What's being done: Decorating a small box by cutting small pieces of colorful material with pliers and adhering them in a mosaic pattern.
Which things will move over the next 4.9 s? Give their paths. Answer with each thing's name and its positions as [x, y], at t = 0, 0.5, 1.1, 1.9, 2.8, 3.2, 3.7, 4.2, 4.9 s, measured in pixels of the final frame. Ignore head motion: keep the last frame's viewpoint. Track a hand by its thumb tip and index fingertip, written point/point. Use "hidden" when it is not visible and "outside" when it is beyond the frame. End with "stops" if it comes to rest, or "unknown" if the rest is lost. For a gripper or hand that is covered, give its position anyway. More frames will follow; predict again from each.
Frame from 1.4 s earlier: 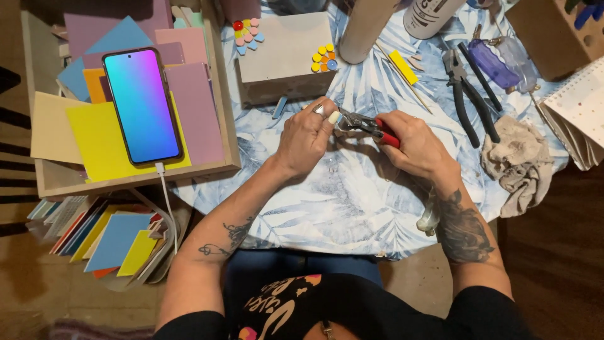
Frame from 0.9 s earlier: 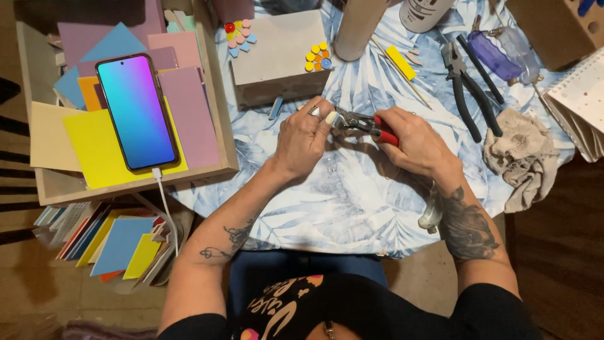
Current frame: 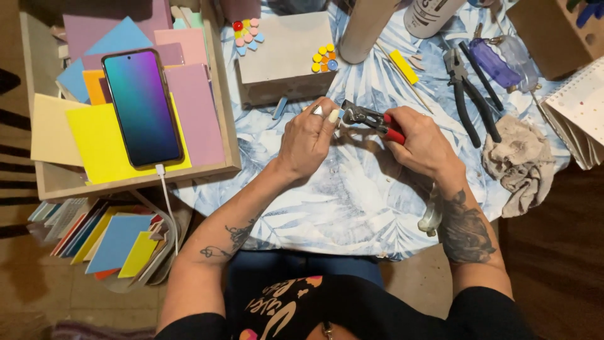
red-handled tile nippers: [374, 121] [370, 121] [364, 138] stops
small blue tile piece: [341, 113] [341, 106] [336, 107] hidden [262, 13] [252, 15] stops
left hand: [332, 113]/[338, 125] [341, 122]/[344, 118] [337, 133]/[339, 115] [313, 115]/[313, 91] [329, 130]/[339, 125] stops
right hand: [387, 141]/[384, 118] [378, 139]/[388, 112] [366, 134]/[371, 90] [311, 78]/[296, 72] [272, 22]/[263, 7] [257, 20]/[252, 8] stops

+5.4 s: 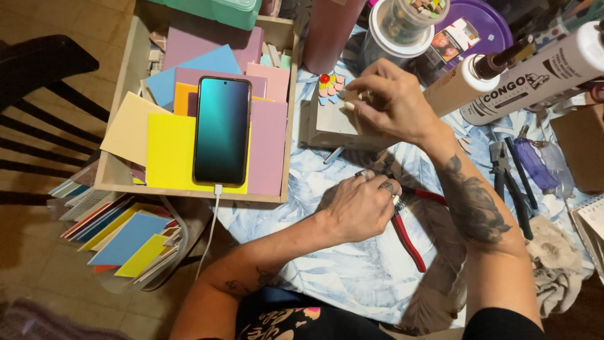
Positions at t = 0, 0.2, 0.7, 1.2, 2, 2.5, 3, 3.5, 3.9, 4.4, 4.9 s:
left hand: [389, 200]/[394, 194] [393, 201]/[385, 199] [394, 203]/[380, 203] [392, 203]/[378, 205] [387, 201]/[382, 201] [386, 202]/[383, 199] [387, 202]/[386, 196] [387, 203]/[386, 197] [386, 202]/[383, 199] stops
right hand: [348, 105]/[348, 86] [345, 106]/[341, 96] [342, 106]/[339, 95] [342, 104]/[340, 96] [353, 97]/[351, 85] [349, 98]/[352, 91] [350, 98]/[350, 92] [348, 99]/[350, 91] [348, 99]/[349, 91] [348, 100]/[349, 92] [401, 156]/[409, 134]

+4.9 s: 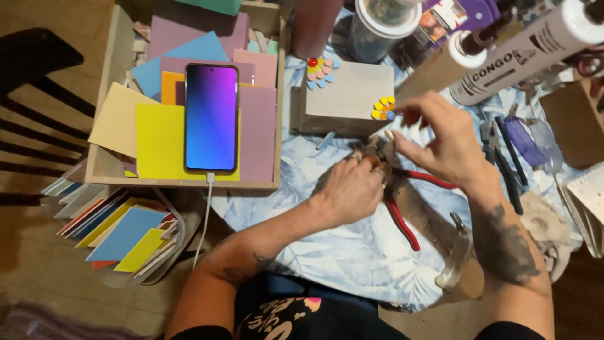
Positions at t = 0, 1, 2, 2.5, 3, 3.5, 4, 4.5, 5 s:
red-handled tile nippers: [395, 182] [491, 170] [464, 158] [451, 171] [456, 172] [435, 177] [420, 181] [415, 180] [413, 179]
small blue tile piece: hidden hidden hidden [406, 181] [419, 181] [399, 165] stops
left hand: [382, 185]/[374, 181] [385, 177]/[385, 171] [380, 177]/[377, 175] [407, 172]/[410, 178] [421, 183]/[416, 199] [395, 159]/[393, 171] [400, 163]/[395, 172] [397, 164]/[390, 176] [394, 163]/[390, 175]
right hand: [391, 135]/[397, 113] [509, 197]/[501, 204] [440, 178]/[451, 170] [414, 184]/[433, 174] [419, 184]/[437, 185] [445, 202]/[444, 173] [427, 205]/[425, 174] [424, 205]/[422, 176] [423, 204]/[421, 175]

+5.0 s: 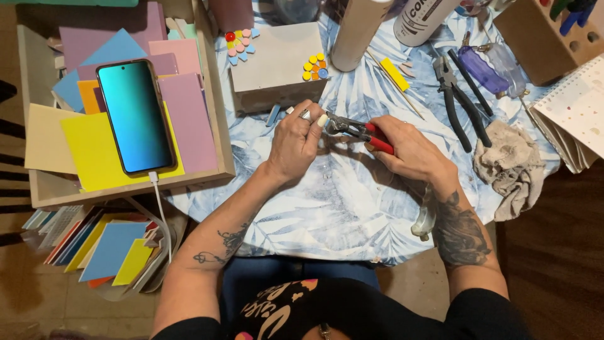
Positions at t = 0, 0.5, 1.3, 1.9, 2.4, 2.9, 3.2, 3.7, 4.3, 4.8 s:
red-handled tile nippers: [360, 131] [360, 132] [370, 116] [387, 111] [379, 116] [362, 129] stops
small blue tile piece: [327, 123] [326, 126] [328, 121] [355, 142] [337, 125] [328, 120] stops
left hand: [320, 117]/[322, 130] [319, 122]/[321, 136] [325, 119]/[328, 133] [354, 138]/[362, 149] [333, 127]/[334, 147] [320, 115]/[321, 131] stops
right hand: [373, 154]/[367, 126] [374, 154]/[368, 128] [371, 136]/[374, 118] [358, 144]/[367, 131] [375, 141]/[378, 119] [377, 148]/[369, 121] stops

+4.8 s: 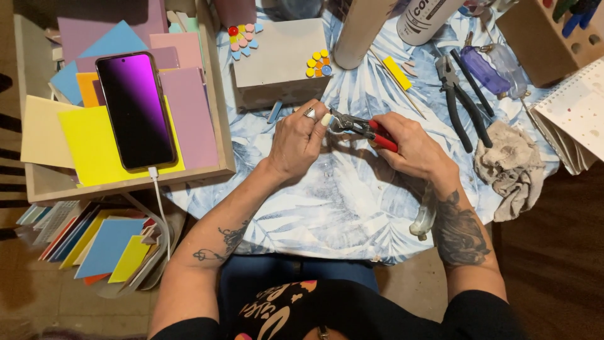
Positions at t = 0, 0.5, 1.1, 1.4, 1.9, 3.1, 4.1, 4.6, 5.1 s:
red-handled tile nippers: [363, 128] [362, 129] [358, 132] [358, 133] [356, 130] [357, 130] [361, 98] [362, 93] [362, 93]
left hand: [324, 116]/[323, 130] [324, 115]/[322, 128] [321, 117]/[319, 131] [320, 117]/[320, 131] [321, 117]/[320, 129] [321, 116]/[320, 129] [297, 106]/[306, 118] stops
right hand: [378, 151]/[370, 122] [377, 151]/[368, 123] [379, 152]/[370, 127] [377, 149]/[372, 130] [374, 152]/[367, 121] [373, 150]/[366, 125] [371, 115]/[395, 90] [349, 139]/[347, 128] [357, 139]/[356, 132]

